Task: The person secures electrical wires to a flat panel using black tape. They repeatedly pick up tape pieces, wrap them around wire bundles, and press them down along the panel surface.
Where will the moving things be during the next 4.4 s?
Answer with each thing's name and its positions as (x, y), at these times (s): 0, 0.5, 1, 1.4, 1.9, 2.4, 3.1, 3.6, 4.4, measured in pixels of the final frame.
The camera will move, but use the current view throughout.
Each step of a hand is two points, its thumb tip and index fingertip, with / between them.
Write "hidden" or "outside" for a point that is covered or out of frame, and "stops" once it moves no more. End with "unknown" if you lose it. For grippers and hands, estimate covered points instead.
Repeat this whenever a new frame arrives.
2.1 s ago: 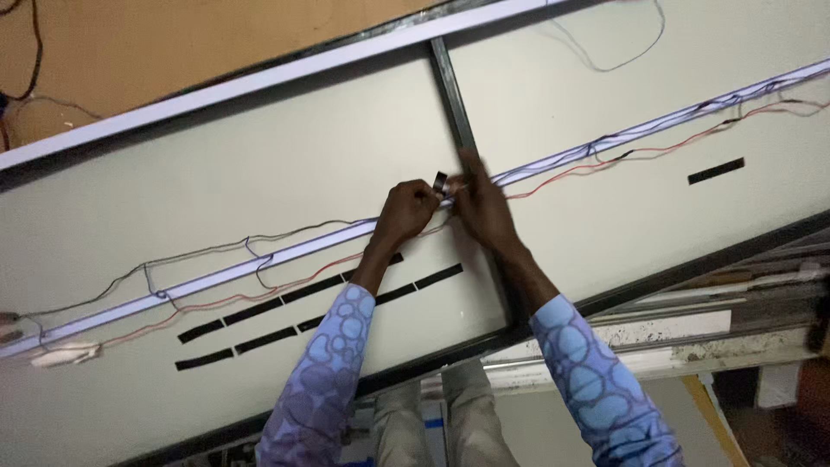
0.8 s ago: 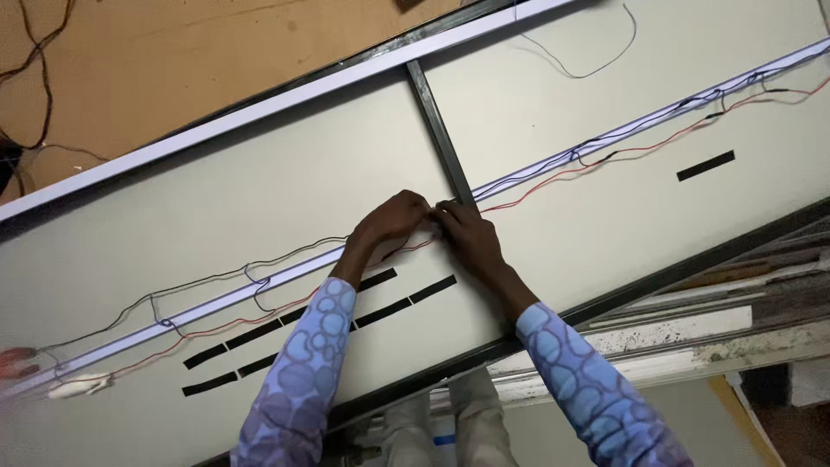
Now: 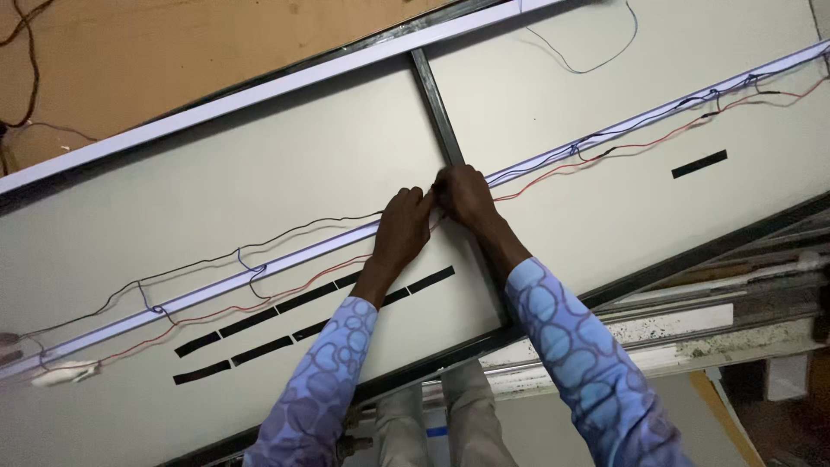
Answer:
black tape strip: (434, 191) (436, 201) (434, 207) (433, 207) (436, 211) (442, 218) (429, 189) (430, 185) (435, 218)
long black wire: (363, 215) (361, 227) (348, 229) (353, 230) (352, 229) (353, 230) (363, 227) (367, 227) (357, 225)
left hand: (425, 215)/(433, 196) (436, 207)/(438, 207) (426, 205)/(433, 213) (423, 207)/(427, 210) (426, 203)/(429, 210) (426, 202)/(431, 212) (433, 205)/(433, 212) (430, 204)/(421, 188) (427, 201)/(439, 212)
right hand: (436, 188)/(434, 183) (442, 209)/(434, 186) (447, 218)/(437, 202) (444, 219)/(458, 205) (432, 220)/(446, 203) (447, 230)/(448, 240) (428, 180)/(425, 187) (449, 205)/(446, 186) (447, 216)/(438, 195)

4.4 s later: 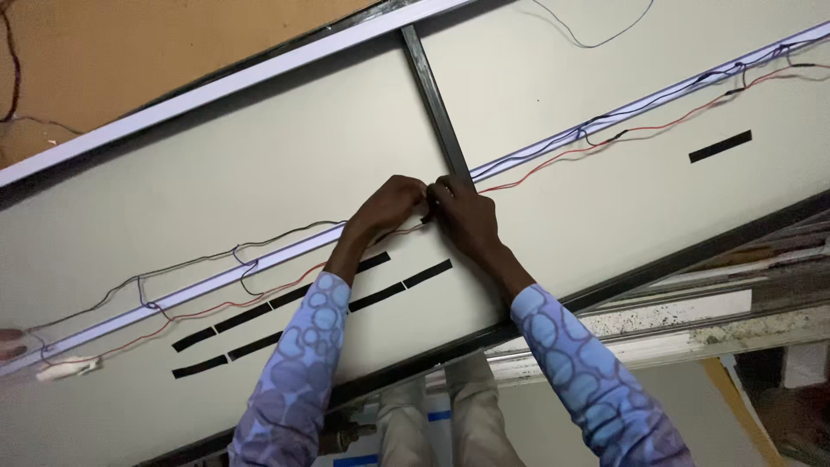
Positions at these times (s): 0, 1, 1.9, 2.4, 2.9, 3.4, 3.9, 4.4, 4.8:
black tape strip: (428, 213) (429, 184) (433, 188) (425, 181) (427, 191) stops
long black wire: (346, 222) (358, 206) (359, 209) (356, 216) (356, 216) (353, 213) (355, 220) (355, 220) (351, 209)
left hand: (420, 195)/(432, 206) (419, 201)/(423, 194) (429, 201)/(431, 195) (420, 185)/(416, 189) stops
right hand: (440, 211)/(430, 189) (434, 183)/(425, 167) (441, 190)/(431, 185) (436, 190)/(429, 186) (434, 189)/(427, 180) (439, 196)/(426, 187) (435, 189)/(427, 188) stops

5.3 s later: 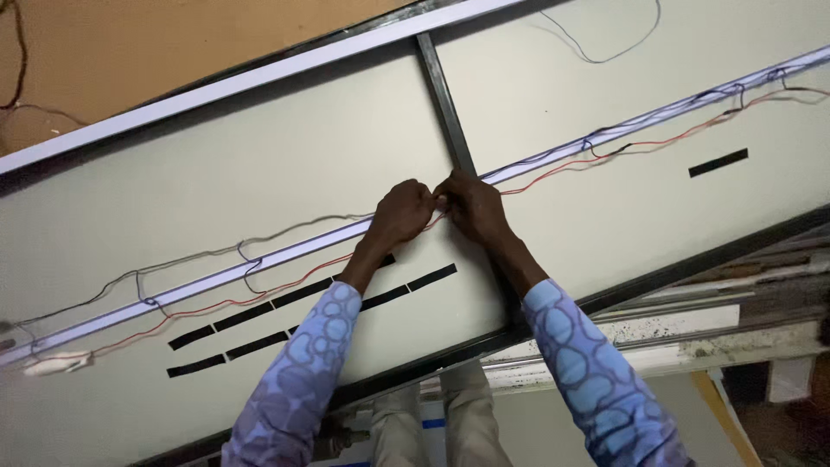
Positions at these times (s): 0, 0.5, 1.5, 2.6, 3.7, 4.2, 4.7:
left hand: (434, 195)/(430, 207) (426, 200)/(433, 201) (432, 198)/(430, 210) (425, 190)/(428, 193) (678, 189)/(674, 164) stops
right hand: (438, 197)/(437, 195) (446, 197)/(439, 194) (441, 196)/(432, 193) (439, 189)/(442, 186) (771, 150)/(776, 128) (754, 147)/(750, 136) (762, 147)/(765, 133)

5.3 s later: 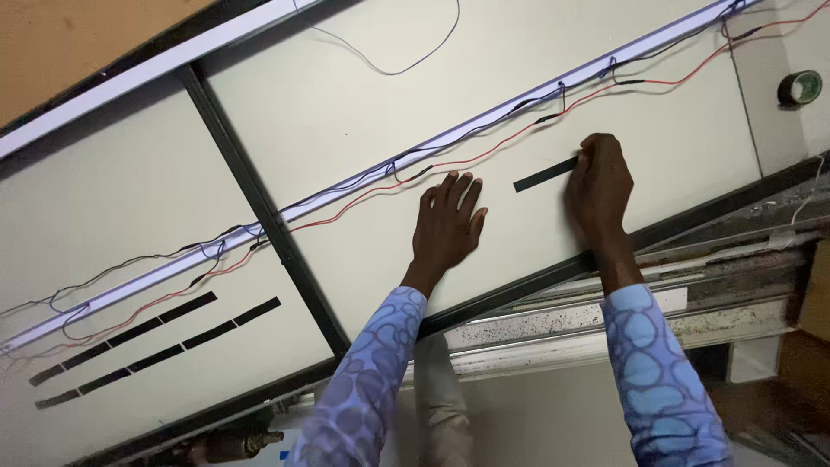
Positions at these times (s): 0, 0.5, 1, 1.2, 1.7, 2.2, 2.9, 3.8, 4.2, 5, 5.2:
black tape strip: (547, 174) (547, 174) (546, 174) (546, 174) (503, 214) (391, 210) (229, 283) (171, 316) (167, 329) (95, 332) (90, 305)
long black wire: (153, 258) (153, 258) (153, 258) (153, 258) (153, 258) (153, 258) (153, 258) (153, 258) (183, 246) (164, 258) (157, 255)
left hand: (486, 205)/(479, 180) (487, 206)/(480, 179) (487, 207)/(479, 179) (487, 206)/(479, 179) (485, 207)/(477, 181) (413, 205)/(421, 209) (210, 299)/(206, 295) (109, 312)/(105, 301) (82, 307)/(65, 289) (51, 314)/(47, 311) (42, 312)/(34, 303)
right hand: (588, 156)/(585, 144) (579, 163)/(576, 151) (585, 161)/(584, 149) (584, 160)/(583, 153) (505, 211)/(514, 212) (394, 232)/(401, 221) (237, 307)/(237, 271) (154, 327)/(166, 327) (149, 340)/(162, 334) (73, 344)/(85, 341) (72, 320)/(83, 314)

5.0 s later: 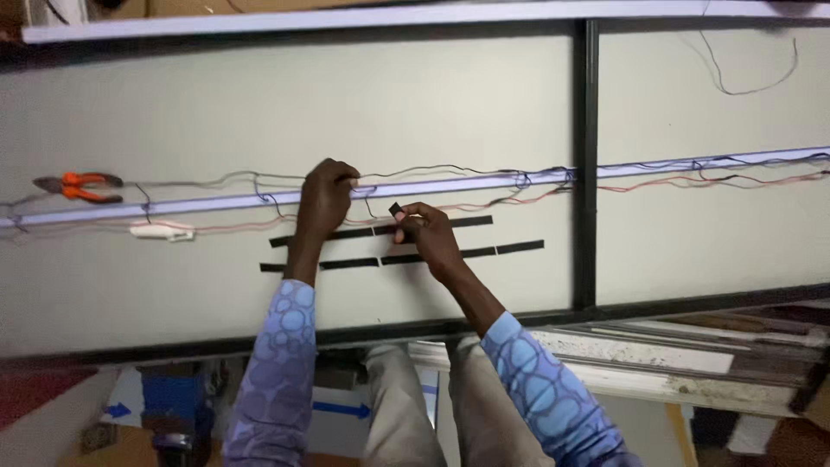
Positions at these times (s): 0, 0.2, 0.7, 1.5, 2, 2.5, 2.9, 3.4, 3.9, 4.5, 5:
black tape strip: (396, 210) (380, 184) (366, 170) (366, 173) (362, 176) (367, 171) (361, 163) (373, 158) (372, 155) (373, 164) (364, 168)
left hand: (352, 180)/(357, 175) (351, 175)/(355, 164) (358, 172)/(364, 160) (359, 173)/(367, 165) (358, 163)/(365, 160) (358, 165)/(366, 161) (361, 169)/(367, 164) (357, 174)/(364, 174) (359, 177)/(365, 169) (360, 166)/(368, 171) (360, 163)/(368, 165)
right hand: (396, 213)/(395, 214) (381, 192)/(379, 190) (365, 176)/(364, 174) (367, 177)/(368, 176) (352, 193)/(356, 200) (385, 177)/(371, 162) (365, 172)/(357, 158) (382, 154)/(378, 161) (382, 150)/(380, 156) (384, 174)/(368, 149) (371, 180)/(360, 174)

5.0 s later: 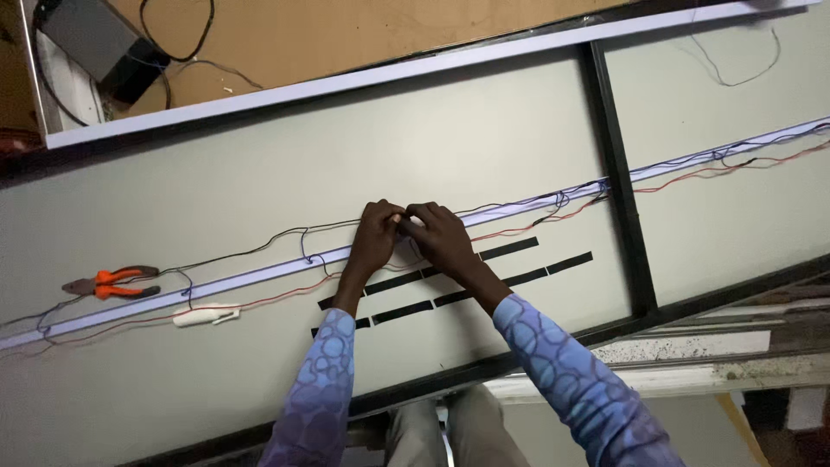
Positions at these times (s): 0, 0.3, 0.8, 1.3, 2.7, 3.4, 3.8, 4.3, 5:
black tape strip: (403, 218) (411, 212) (413, 197) (415, 205) (409, 221) (409, 209) (408, 211) (416, 204) (411, 232)
long black wire: (493, 205) (498, 211) (506, 211) (502, 214) (501, 207) (497, 211) (499, 217) (500, 228) (498, 226)
left hand: (397, 214)/(406, 214) (402, 224)/(403, 231) (412, 225)/(410, 223) (410, 220)/(410, 217) (402, 212)/(412, 213) (401, 220)/(406, 218) (404, 229)/(409, 224) (417, 228)/(411, 220) (407, 238)/(408, 234)
right hand: (413, 229)/(402, 225) (416, 208)/(411, 207) (411, 202)/(414, 204) (415, 211)/(419, 194) (418, 218)/(420, 208) (414, 210)/(406, 212) (415, 217)/(409, 215) (418, 209)/(416, 210) (414, 230)/(410, 225)

